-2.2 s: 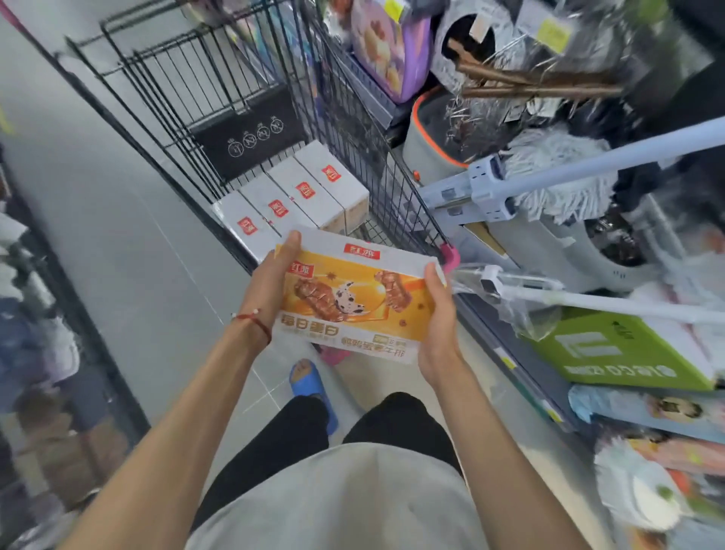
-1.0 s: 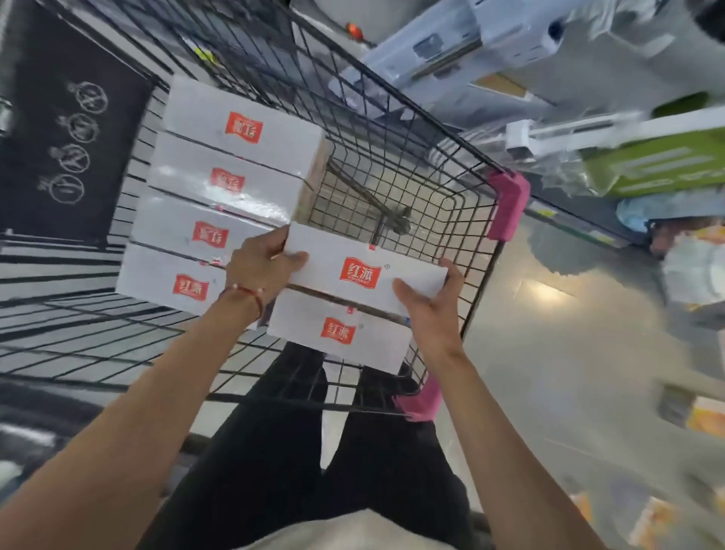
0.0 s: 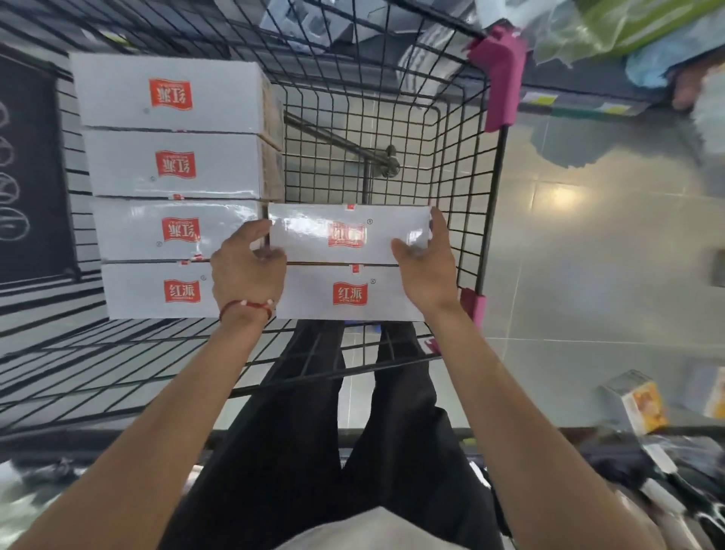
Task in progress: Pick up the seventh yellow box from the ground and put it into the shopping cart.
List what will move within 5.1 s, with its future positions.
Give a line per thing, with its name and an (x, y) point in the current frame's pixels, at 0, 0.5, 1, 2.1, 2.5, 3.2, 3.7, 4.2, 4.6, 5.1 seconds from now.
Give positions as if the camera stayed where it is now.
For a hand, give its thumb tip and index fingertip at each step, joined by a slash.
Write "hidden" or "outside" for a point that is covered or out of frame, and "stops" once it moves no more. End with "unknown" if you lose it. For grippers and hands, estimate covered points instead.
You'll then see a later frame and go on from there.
yellow and white snack box: (634, 403) (634, 403) (634, 403) (634, 403) (634, 403) (634, 403) (635, 405) (623, 399) (630, 382) (618, 378)
left hand: (271, 246)/(270, 220) (372, 276)/(392, 254) (709, 509)/outside outside outside outside (661, 401)/(654, 382) (649, 386)/(639, 381) (670, 380)/(664, 370) (673, 372)/(655, 362)
right hand: (394, 240)/(428, 206) (532, 325)/(540, 297) outside outside outside outside (659, 418)/(658, 425) (656, 419)/(654, 436) (662, 409)/(644, 412) (661, 406)/(641, 402)

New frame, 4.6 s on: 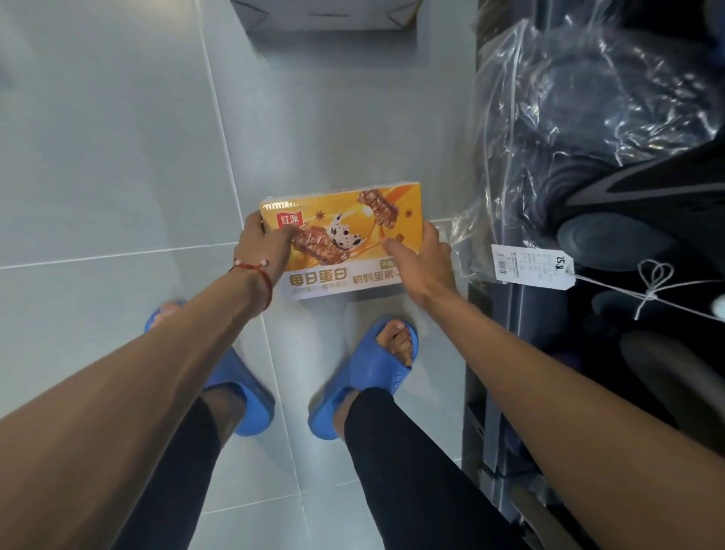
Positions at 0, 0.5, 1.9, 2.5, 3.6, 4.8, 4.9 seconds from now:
yellow and white snack box: (343, 240) (343, 242) hidden hidden hidden hidden outside
left hand: (294, 227)/(281, 214) (280, 181)/(278, 196) unknown
right hand: (382, 236)/(408, 227) (388, 178)/(390, 202) unknown

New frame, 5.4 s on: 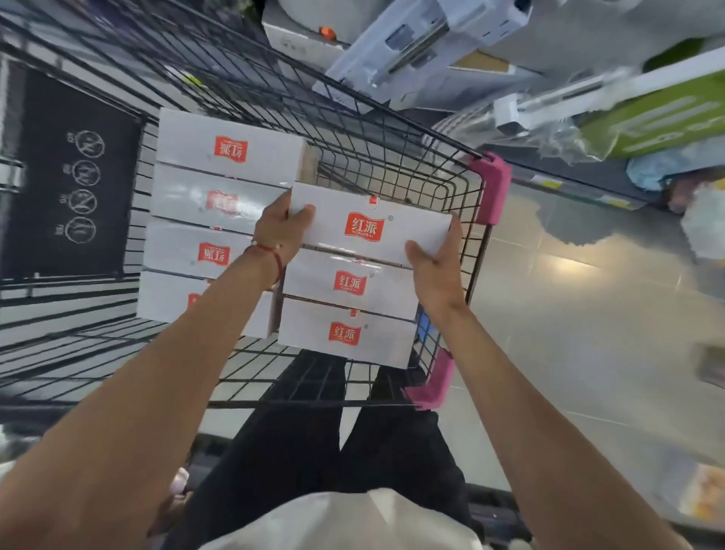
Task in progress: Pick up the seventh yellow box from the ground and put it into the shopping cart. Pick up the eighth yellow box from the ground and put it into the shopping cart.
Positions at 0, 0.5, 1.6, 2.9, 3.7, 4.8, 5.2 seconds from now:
left hand: (310, 208)/(309, 206) (315, 213)/(304, 223) (446, 345)/(453, 327) outside outside outside outside
right hand: (410, 246)/(450, 214) (402, 243)/(438, 220) (532, 402)/(534, 372) outside outside outside outside

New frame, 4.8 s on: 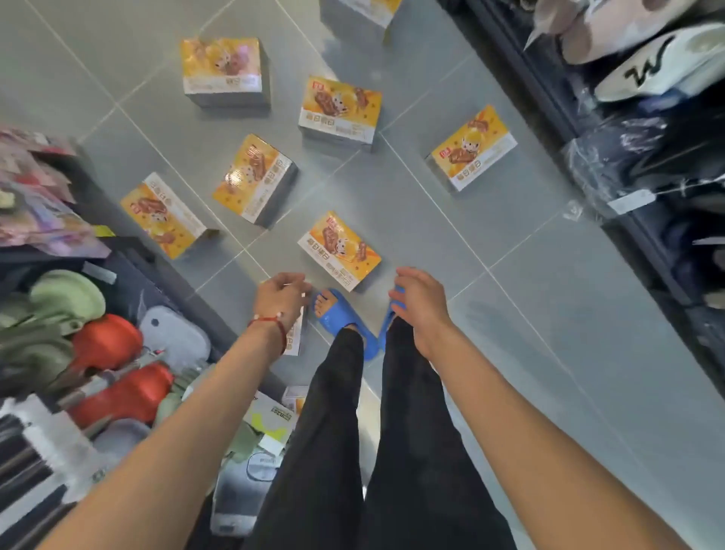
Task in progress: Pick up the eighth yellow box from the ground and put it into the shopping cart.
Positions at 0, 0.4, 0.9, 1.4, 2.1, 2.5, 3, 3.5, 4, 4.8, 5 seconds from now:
yellow and white snack box: (340, 251) (340, 251) (345, 251) (347, 258) (394, 260) (470, 265) (561, 330) outside outside outside outside
left hand: (303, 287)/(306, 278) (315, 254)/(319, 253) (337, 218)/(319, 216) (337, 228)/(323, 229) (365, 238)/(349, 222) (453, 253)/(405, 209) (540, 277)/(507, 222) outside outside outside outside
right hand: (399, 281)/(393, 272) (384, 268)/(382, 268) (381, 248)/(374, 262) (377, 253)/(379, 261) (438, 255)/(460, 242) (527, 284)/(562, 260) (635, 375)/(688, 358) outside outside outside outside

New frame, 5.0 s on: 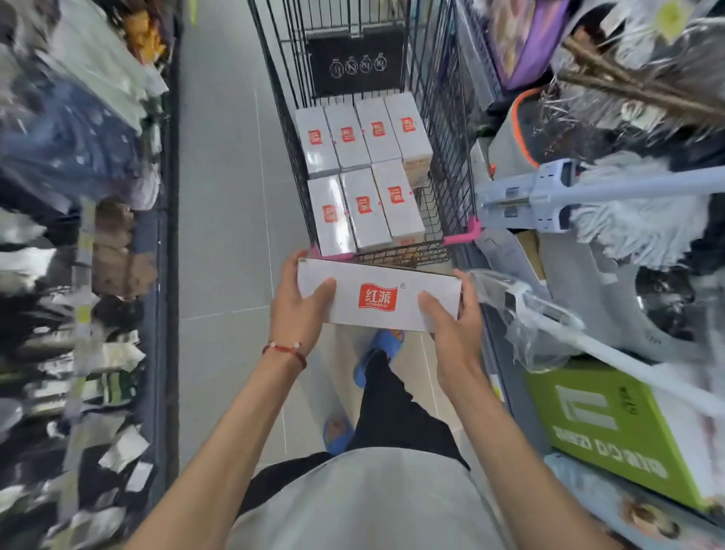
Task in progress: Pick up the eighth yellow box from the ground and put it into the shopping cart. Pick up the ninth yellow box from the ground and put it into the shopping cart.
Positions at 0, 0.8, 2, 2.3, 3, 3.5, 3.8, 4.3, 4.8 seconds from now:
yellow and white snack box: (378, 297) (434, 142) (434, 174) (434, 181) (430, 185) (430, 185) (430, 185) hidden hidden
left hand: (329, 279)/(311, 254) (411, 86)/(411, 85) (418, 158)/(422, 154) (401, 159)/(411, 149) (406, 168)/(417, 169) (380, 211)/(392, 213) (358, 286)/(372, 294) outside outside
right hand: (423, 299)/(441, 275) (458, 174)/(470, 181) (439, 204)/(452, 221) (437, 217)/(452, 230) (427, 222)/(436, 218) (371, 266)/(389, 272) (313, 341)/(332, 345) outside outside

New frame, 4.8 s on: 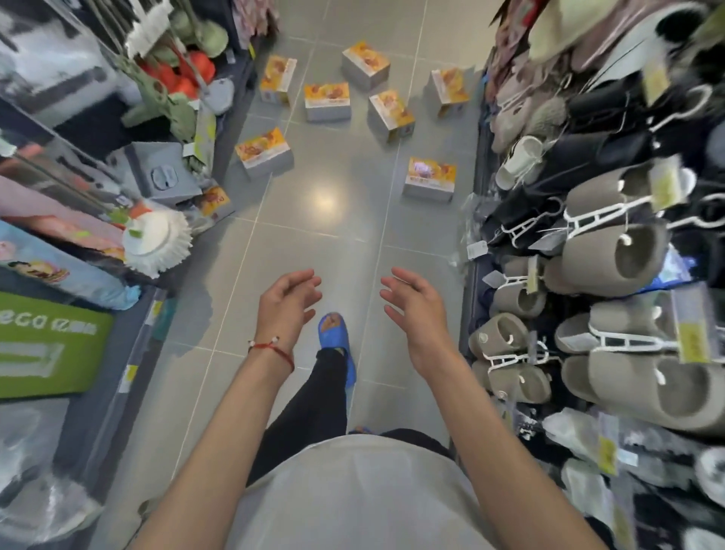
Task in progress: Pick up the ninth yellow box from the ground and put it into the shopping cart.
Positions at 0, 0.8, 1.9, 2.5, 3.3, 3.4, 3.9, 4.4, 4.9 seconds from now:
yellow and white snack box: (429, 179) (429, 179) (429, 179) (430, 179) (426, 162) (424, 152) (420, 92) (408, 21) (384, 32)
left hand: (311, 287)/(316, 273) (415, 57)/(419, 58) (410, 112)/(411, 118) (422, 163)/(408, 166) (421, 133)/(411, 146) (419, 121)/(409, 136) (399, 56)/(394, 77) outside/(376, 0) (353, 1)/(344, 14)
right hand: (390, 283)/(390, 272) (462, 83)/(460, 84) (449, 117)/(451, 120) (450, 163)/(451, 172) (452, 141)/(451, 155) (454, 128)/(452, 142) (454, 60)/(457, 77) outside outside

